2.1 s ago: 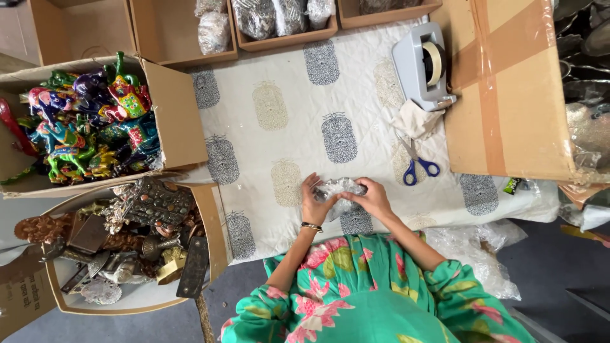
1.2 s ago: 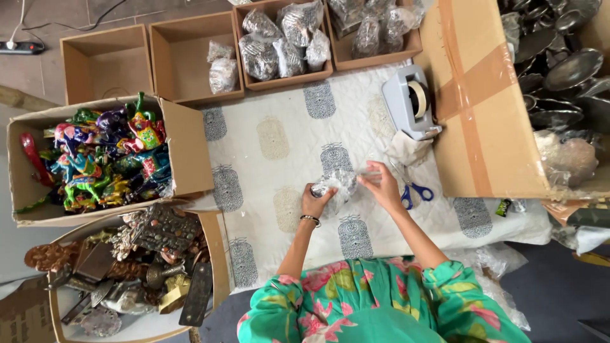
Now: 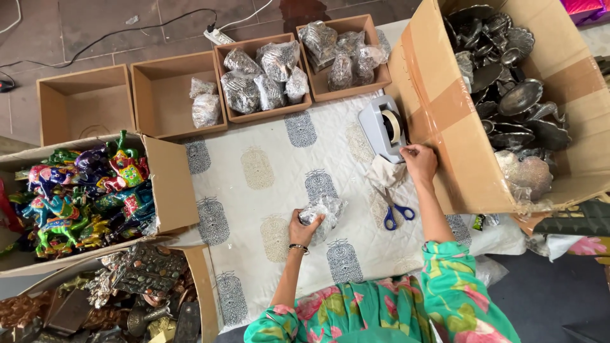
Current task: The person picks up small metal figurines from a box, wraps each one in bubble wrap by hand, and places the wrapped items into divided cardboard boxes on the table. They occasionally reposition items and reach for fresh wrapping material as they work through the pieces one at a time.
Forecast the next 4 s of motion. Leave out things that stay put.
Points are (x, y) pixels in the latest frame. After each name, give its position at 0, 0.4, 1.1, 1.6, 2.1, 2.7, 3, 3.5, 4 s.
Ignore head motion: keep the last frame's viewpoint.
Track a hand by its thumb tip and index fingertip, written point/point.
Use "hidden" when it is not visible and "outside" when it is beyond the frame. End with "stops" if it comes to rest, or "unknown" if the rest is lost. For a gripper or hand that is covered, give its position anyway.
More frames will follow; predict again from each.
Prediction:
strip of clear tape: hidden hidden (405, 158) (410, 161) (411, 186) (336, 209) (333, 208) hidden hidden
right hand: (401, 147)/(407, 147) (403, 152)/(405, 145) (406, 162)/(416, 165) (406, 164)/(413, 166) (406, 179)/(412, 178) (330, 211)/(338, 209) (326, 211)/(335, 210) (325, 209)/(337, 211) (326, 211)/(342, 215)

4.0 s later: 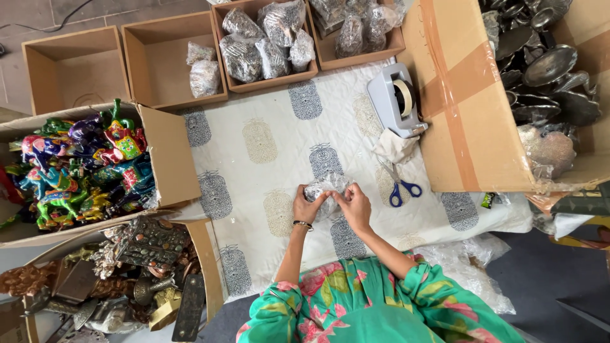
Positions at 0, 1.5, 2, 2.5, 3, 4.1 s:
bubble-wrapped metal figurine: (327, 190) (332, 192) (336, 189) (333, 194) (333, 198) (339, 191)
blue-handled scissors: (400, 185) (410, 167) (414, 174) (369, 190) (362, 190) (411, 169)
left hand: (329, 193)/(313, 189) (334, 219)/(343, 223) (318, 164)/(321, 156) (323, 168)/(321, 166) (326, 169)/(323, 168) (247, 212)/(247, 202)
right hand: (332, 193)/(348, 197) (402, 176)/(414, 159) (409, 184)/(424, 172) (372, 203)/(375, 191) (363, 201)/(368, 191) (411, 183)/(420, 181)

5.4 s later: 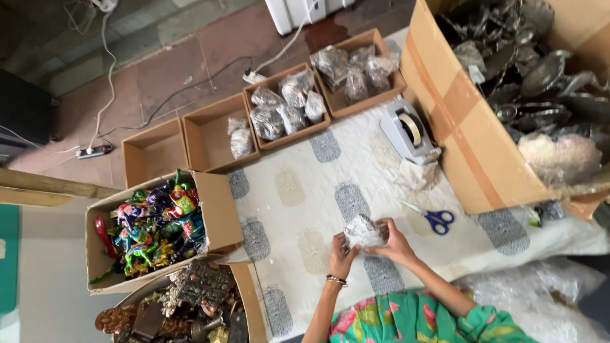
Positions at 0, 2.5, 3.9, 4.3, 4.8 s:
bubble-wrapped metal figurine: (365, 232) (398, 82) stops
crumpled white cloth: (417, 174) (417, 174) (345, 263) (355, 268) (360, 263)
flat dark rectangular metal piece: (237, 326) (237, 326) (237, 326) (237, 326) outside
left hand: (358, 245)/(345, 234) (330, 249)/(339, 247) (265, 317)/(263, 314) outside outside
right hand: (364, 252)/(377, 223) (401, 193)/(400, 177) (355, 254)/(360, 244) (366, 259)/(367, 250) (369, 259)/(372, 249)

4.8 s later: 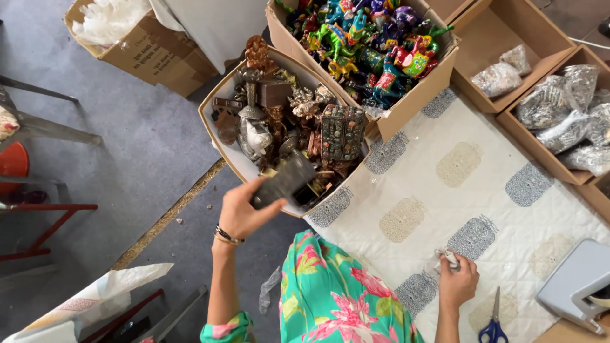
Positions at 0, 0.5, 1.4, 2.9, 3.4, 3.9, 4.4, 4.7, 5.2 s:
crumpled white cloth: (447, 259) (446, 259) (443, 261) (473, 271) stops
flat dark rectangular metal piece: (283, 181) (289, 117) stops
small ornate metal trinket box: hidden hidden hidden (359, 214) (444, 260) (466, 273) (461, 267) (456, 269) (483, 286)
left hand: (286, 202)/(273, 179) (280, 147)/(263, 133) (297, 200)/(297, 198) (358, 204)/(361, 194) (425, 234)/(417, 205) (460, 269)/(466, 258) (458, 283)/(476, 276) (453, 278)/(464, 275) (332, 163)/(323, 158)
right hand: (443, 258)/(453, 256) (441, 258)/(452, 257) (438, 259)/(448, 259) (433, 256)/(469, 249) (421, 263)/(446, 246) (467, 282)/(446, 267) (457, 274)/(441, 263) (460, 275)/(433, 258) (500, 291)/(473, 283)

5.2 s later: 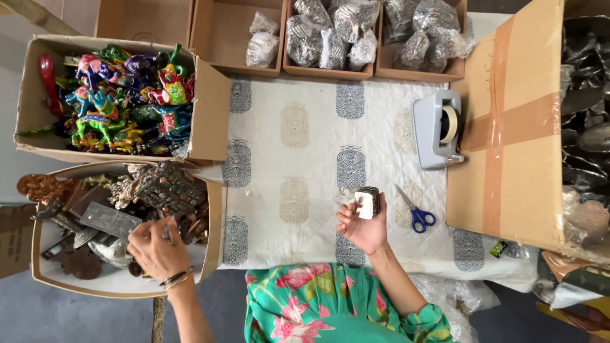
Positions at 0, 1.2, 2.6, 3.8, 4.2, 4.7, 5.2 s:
small ornate metal trinket box: (368, 202) (346, 206) (368, 197) (372, 200) (368, 198) (361, 196) (374, 153)
left hand: (179, 218)/(169, 220) (333, 214)/(333, 205) (333, 229)/(333, 221) (186, 223)/(181, 219) (171, 226)/(165, 221) (150, 231)/(127, 220) (170, 229)/(158, 225)
right hand: (385, 193)/(357, 208) (362, 195)/(336, 198) (378, 190)/(353, 190) (390, 189)/(361, 188) (387, 187)/(359, 187) (376, 186)/(353, 188) (372, 155)/(377, 148)

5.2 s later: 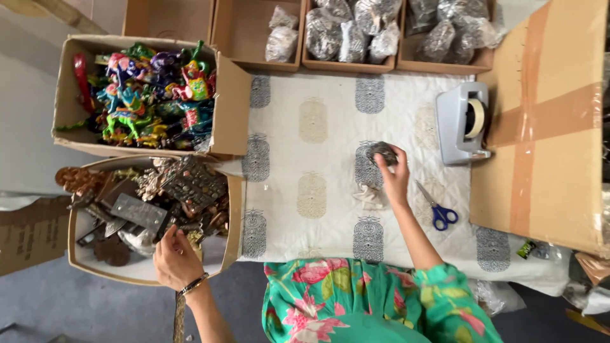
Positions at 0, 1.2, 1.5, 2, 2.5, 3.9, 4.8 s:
small ornate metal trinket box: (382, 154) (366, 152) stops
left hand: (181, 232)/(170, 228) (317, 215)/(323, 210) (317, 226)/(318, 218) (178, 244)/(174, 245) (201, 247)/(199, 245) (198, 253)/(167, 238) (231, 202)/(229, 197)
right hand: (381, 156)/(387, 149) (329, 215)/(332, 205) (329, 217)/(325, 208) (333, 231)/(325, 221) (340, 237)/(336, 236) (356, 266)/(368, 264) (383, 301)/(386, 300)

